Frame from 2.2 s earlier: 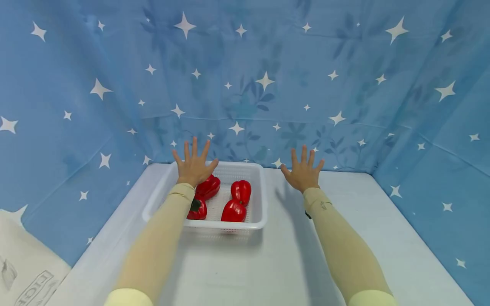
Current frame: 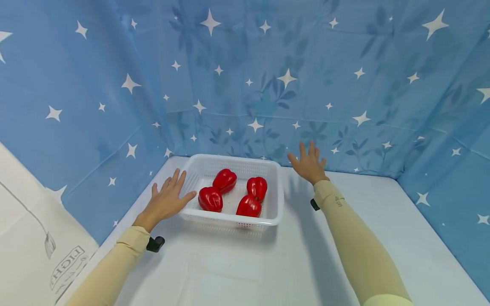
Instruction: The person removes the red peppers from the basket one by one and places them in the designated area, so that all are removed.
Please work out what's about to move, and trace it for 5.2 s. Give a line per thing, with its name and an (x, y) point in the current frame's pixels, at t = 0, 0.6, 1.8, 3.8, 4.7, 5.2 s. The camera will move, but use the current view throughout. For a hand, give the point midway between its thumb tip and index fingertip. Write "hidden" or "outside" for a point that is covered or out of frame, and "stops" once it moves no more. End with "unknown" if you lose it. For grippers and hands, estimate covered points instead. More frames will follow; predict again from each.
red bell pepper: (257, 188) (257, 188) (257, 188) (250, 184) (251, 174) (260, 170)

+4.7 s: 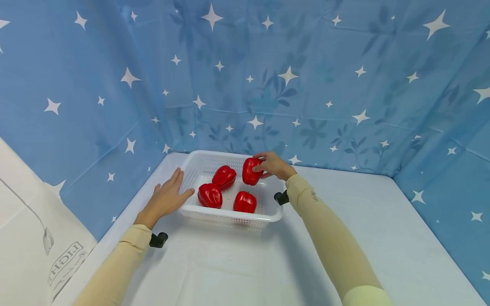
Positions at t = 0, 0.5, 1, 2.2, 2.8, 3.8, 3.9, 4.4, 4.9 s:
red bell pepper: (252, 171) (260, 167) (280, 160) (296, 184) stops
right hand: (256, 164) (266, 160) (288, 153) (302, 178) (302, 178) (305, 155) (304, 155) (292, 152) (273, 159)

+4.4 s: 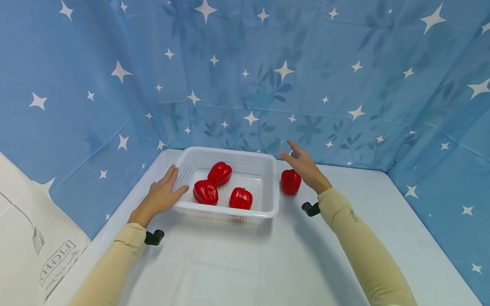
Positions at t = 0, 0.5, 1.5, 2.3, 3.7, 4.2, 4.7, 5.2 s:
red bell pepper: (240, 199) (240, 199) (240, 199) (239, 199) (245, 185) (268, 174) (287, 176) (296, 181)
right hand: (288, 148) (269, 156) (244, 183) (238, 196) (250, 177) (276, 167) (294, 168) (301, 173)

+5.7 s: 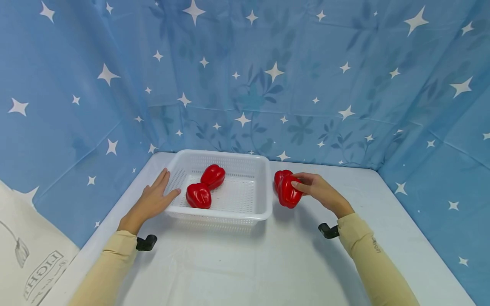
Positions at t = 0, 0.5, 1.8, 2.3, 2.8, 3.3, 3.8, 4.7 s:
red bell pepper: (289, 192) (286, 203) (276, 207) stops
right hand: (295, 183) (292, 195) (301, 181) (296, 166) (281, 157) (262, 147) (243, 144) (223, 155)

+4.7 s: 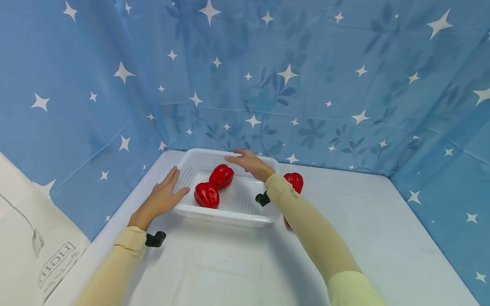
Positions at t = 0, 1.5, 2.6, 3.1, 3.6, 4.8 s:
red bell pepper: (221, 176) (219, 177) (223, 174) (224, 170) (229, 167) (253, 160)
right hand: (233, 156) (225, 173) (228, 171) (229, 165) (235, 162) (260, 156)

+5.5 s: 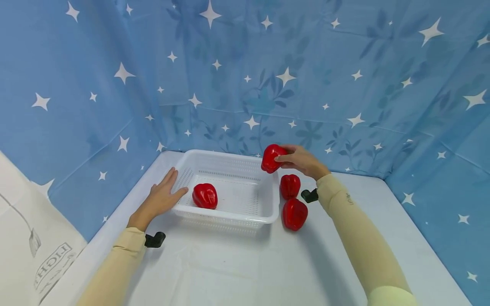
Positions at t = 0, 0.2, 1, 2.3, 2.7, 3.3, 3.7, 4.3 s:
red bell pepper: (273, 158) (280, 159) (308, 167) (321, 191) (317, 191) stops
right hand: (280, 155) (288, 156) (318, 163) (329, 187) (325, 187) (325, 185) (329, 181) (329, 169)

